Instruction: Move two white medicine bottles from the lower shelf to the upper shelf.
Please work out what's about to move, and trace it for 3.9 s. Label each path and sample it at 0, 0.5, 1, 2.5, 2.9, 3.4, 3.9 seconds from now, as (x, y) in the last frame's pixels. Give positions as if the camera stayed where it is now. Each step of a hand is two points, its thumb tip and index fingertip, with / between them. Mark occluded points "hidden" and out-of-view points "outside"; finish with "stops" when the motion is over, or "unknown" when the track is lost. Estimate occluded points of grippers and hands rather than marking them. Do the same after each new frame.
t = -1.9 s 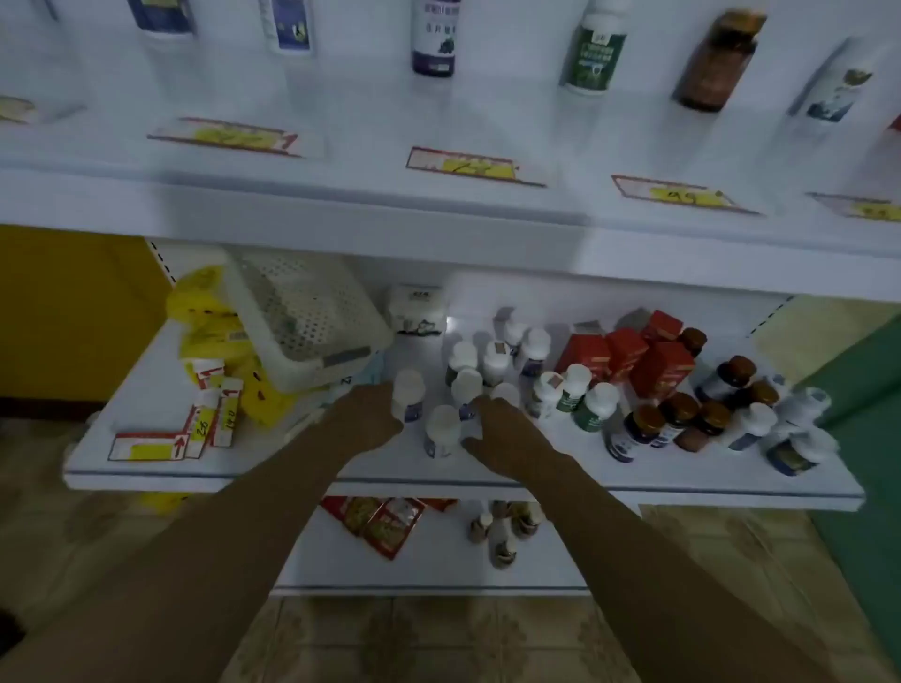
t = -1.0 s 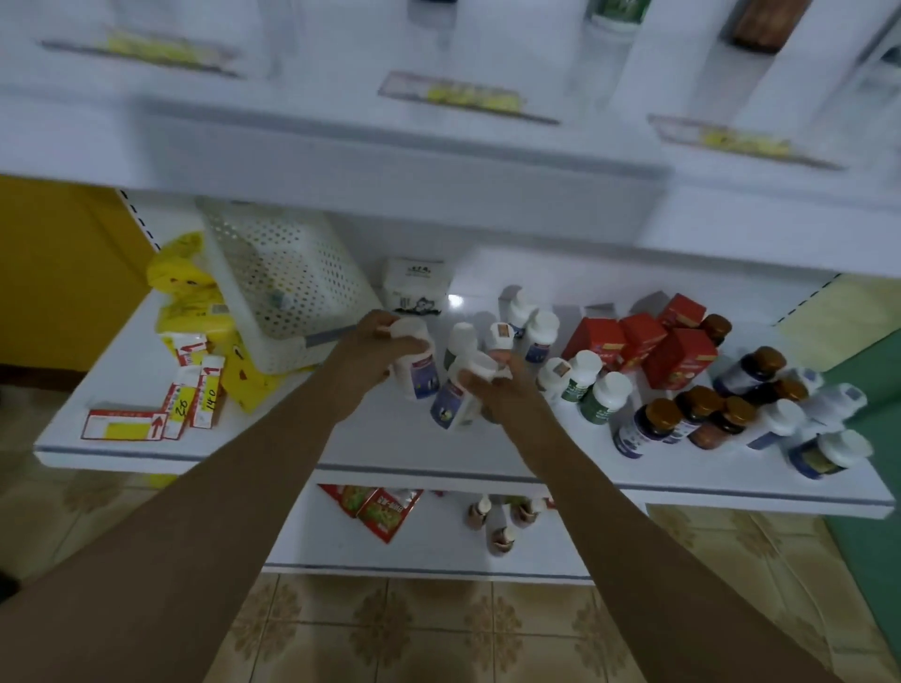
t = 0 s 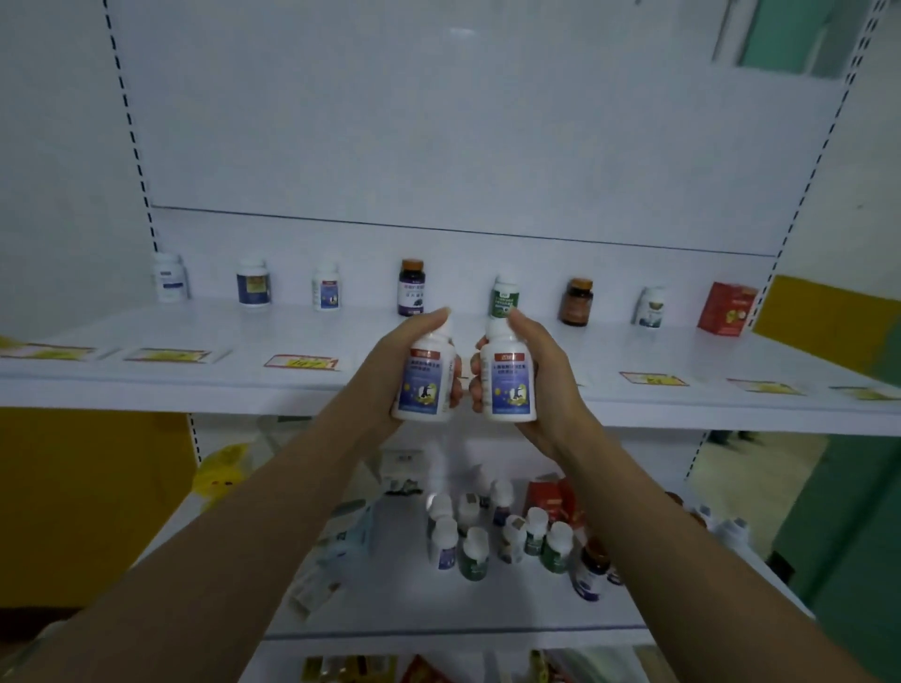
white bottle with blue label: (427, 373) (424, 354) (355, 309) (319, 291) stops
white bottle with blue label: (508, 373) (508, 357) (447, 316) (355, 289) stops
left hand: (452, 318)/(462, 354) (446, 295)/(458, 332) (371, 248)/(386, 277) (332, 280)/(322, 271) (337, 296)/(317, 273) (324, 306)/(328, 288) (300, 308)/(293, 297)
right hand: (505, 318)/(482, 347) (507, 306)/(479, 337) (443, 265)/(421, 296) (346, 276)/(356, 271) (345, 273)/(359, 268) (347, 273)/(362, 265) (354, 285)/(364, 273)

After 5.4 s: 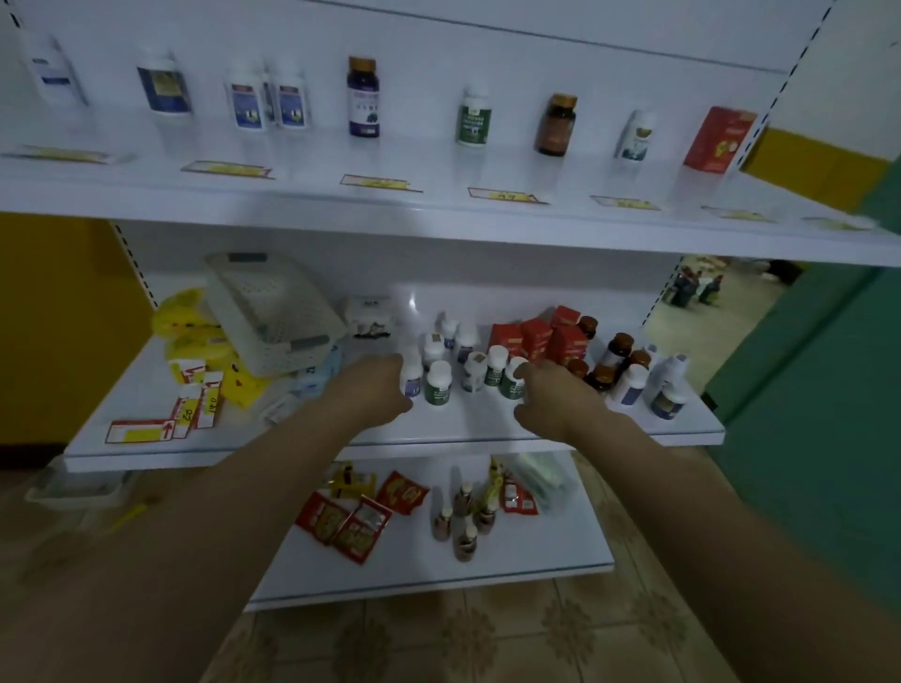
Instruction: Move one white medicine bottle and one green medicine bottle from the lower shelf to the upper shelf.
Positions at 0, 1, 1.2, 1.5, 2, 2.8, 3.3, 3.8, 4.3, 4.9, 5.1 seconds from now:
white bottle with blue label: (411, 375) (416, 376) (413, 378) (417, 368) (432, 291) (474, 101) (393, 86) (345, 87) (478, 85) (426, 64) (403, 67)
white bottle with green label: (438, 382) (437, 382) (442, 382) (447, 367) (475, 302) (556, 104) (498, 91) (455, 102) (579, 103) (517, 107) (505, 115)
left hand: (411, 395)/(399, 370) (417, 374)/(411, 351) (416, 371)/(410, 352) (424, 361)/(413, 334) (458, 251)/(461, 252) outside/(512, 54) outside/(434, 36) outside/(383, 37) (518, 8)/(512, 52) (459, 5)/(449, 41) (435, 11)/(423, 44)
right hand: (520, 402)/(520, 370) (440, 376)/(439, 360) (444, 378)/(443, 360) (445, 364)/(448, 345) (469, 286)/(470, 267) outside/(510, 50) outside/(462, 31) (440, 4)/(413, 37) (565, 47)/(562, 61) (515, 76)/(518, 77) (501, 89)/(505, 89)

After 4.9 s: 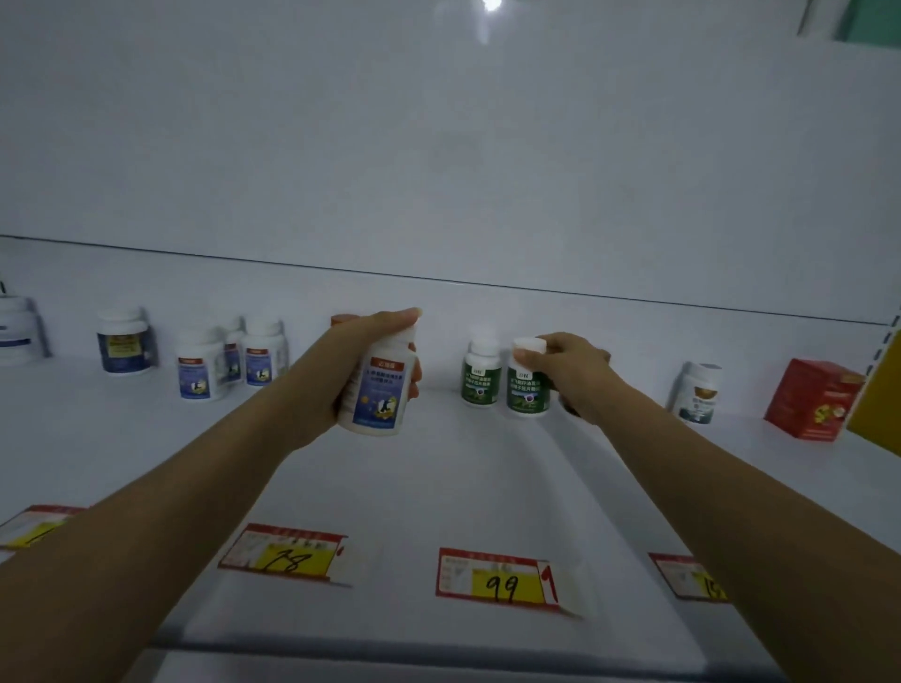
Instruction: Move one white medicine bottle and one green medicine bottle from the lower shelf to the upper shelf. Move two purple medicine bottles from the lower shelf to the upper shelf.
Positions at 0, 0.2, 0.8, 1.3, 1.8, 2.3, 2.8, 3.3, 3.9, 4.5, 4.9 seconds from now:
white bottle with blue label: (379, 384) (356, 377) (338, 383) (262, 375) (251, 368) (241, 371) stops
left hand: (427, 317)/(419, 347) (400, 316)/(393, 339) (370, 348)/(362, 349) (286, 351)/(277, 334) (265, 350)/(262, 318) (249, 344)/(251, 316) (272, 400)/(265, 368) (383, 541)/(334, 487) outside outside outside
right hand: (524, 349)/(529, 344) (508, 356)/(515, 349) (505, 358)/(532, 340) (372, 386)/(384, 363) (329, 406)/(343, 387) (321, 413)/(334, 393) (329, 419)/(345, 399) (517, 567)/(519, 522) outside outside outside

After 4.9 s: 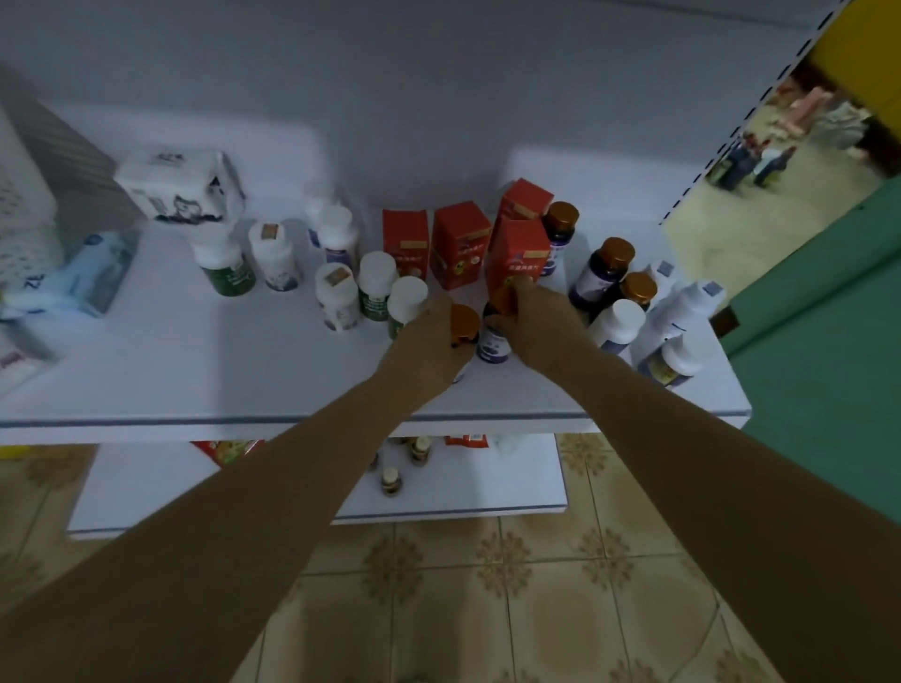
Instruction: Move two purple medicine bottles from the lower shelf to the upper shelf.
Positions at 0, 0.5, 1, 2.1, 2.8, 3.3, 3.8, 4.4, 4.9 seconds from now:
purple bottle with orange cap: (460, 339) (395, 356) hidden hidden hidden outside outside outside outside
purple bottle with orange cap: (497, 325) (485, 331) hidden hidden hidden outside outside outside outside
left hand: (469, 338)/(450, 320) (431, 318)/(391, 308) unknown
right hand: (499, 308)/(509, 291) (480, 306)/(494, 281) unknown

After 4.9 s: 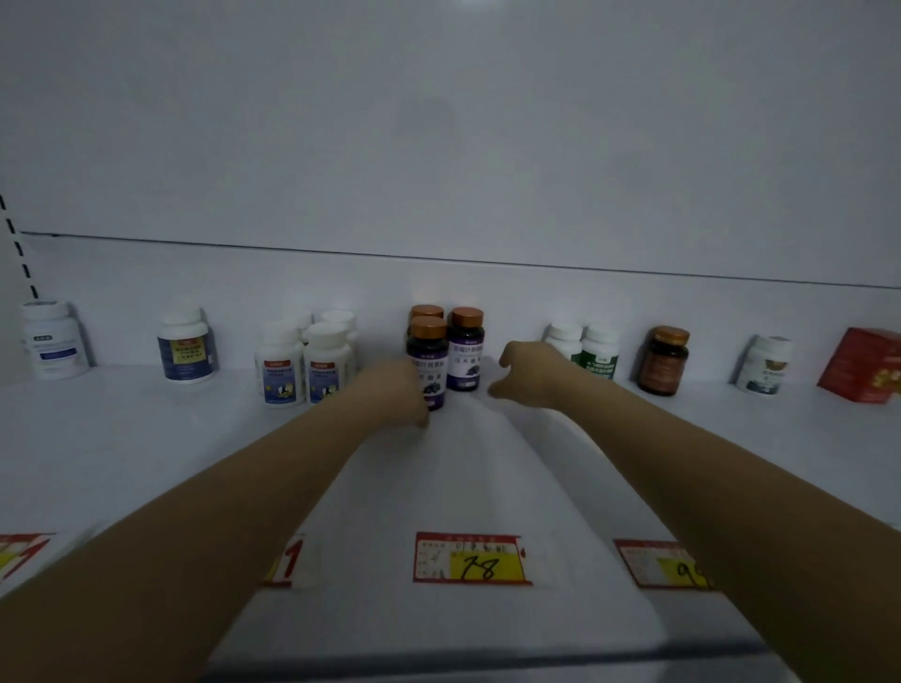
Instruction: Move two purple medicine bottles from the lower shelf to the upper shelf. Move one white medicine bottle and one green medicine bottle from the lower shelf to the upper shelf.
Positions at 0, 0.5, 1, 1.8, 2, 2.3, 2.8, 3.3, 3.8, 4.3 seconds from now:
left hand: (432, 419)/(413, 385) (681, 557)/(588, 482) outside outside outside/(559, 647) outside outside unknown
right hand: (488, 382)/(503, 361) (717, 510)/(702, 472) outside outside outside/(630, 670) outside/(642, 682) outside unknown

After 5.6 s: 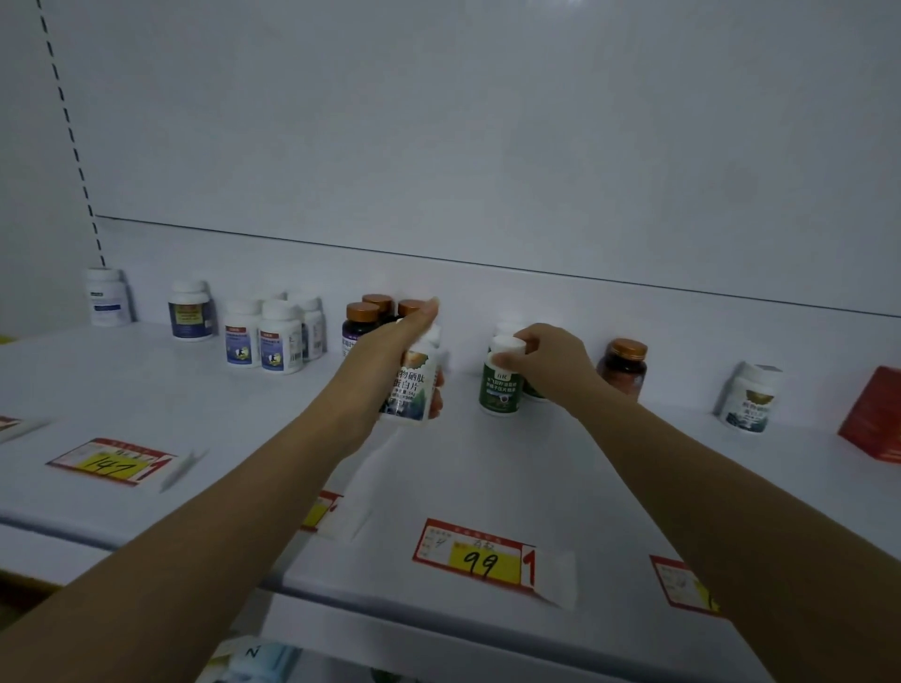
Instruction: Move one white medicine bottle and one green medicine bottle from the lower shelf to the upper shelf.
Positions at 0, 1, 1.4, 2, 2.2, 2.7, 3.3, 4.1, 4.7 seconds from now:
white bottle with gold emblem: (412, 375) (586, 397) (739, 441) outside outside (856, 417) (803, 406) stops
left hand: (440, 306)/(446, 340) (629, 376)/(606, 368) (788, 436)/(760, 408) outside outside/(871, 415) (756, 456)/(706, 421) (741, 455)/(693, 425) (793, 476)/(734, 440) outside
right hand: (495, 353)/(513, 345) (724, 476)/(746, 444) (890, 513)/outside outside/(879, 418) outside/(891, 429) (838, 419)/(848, 397) (795, 419)/(807, 388) (845, 451)/(845, 428) outside

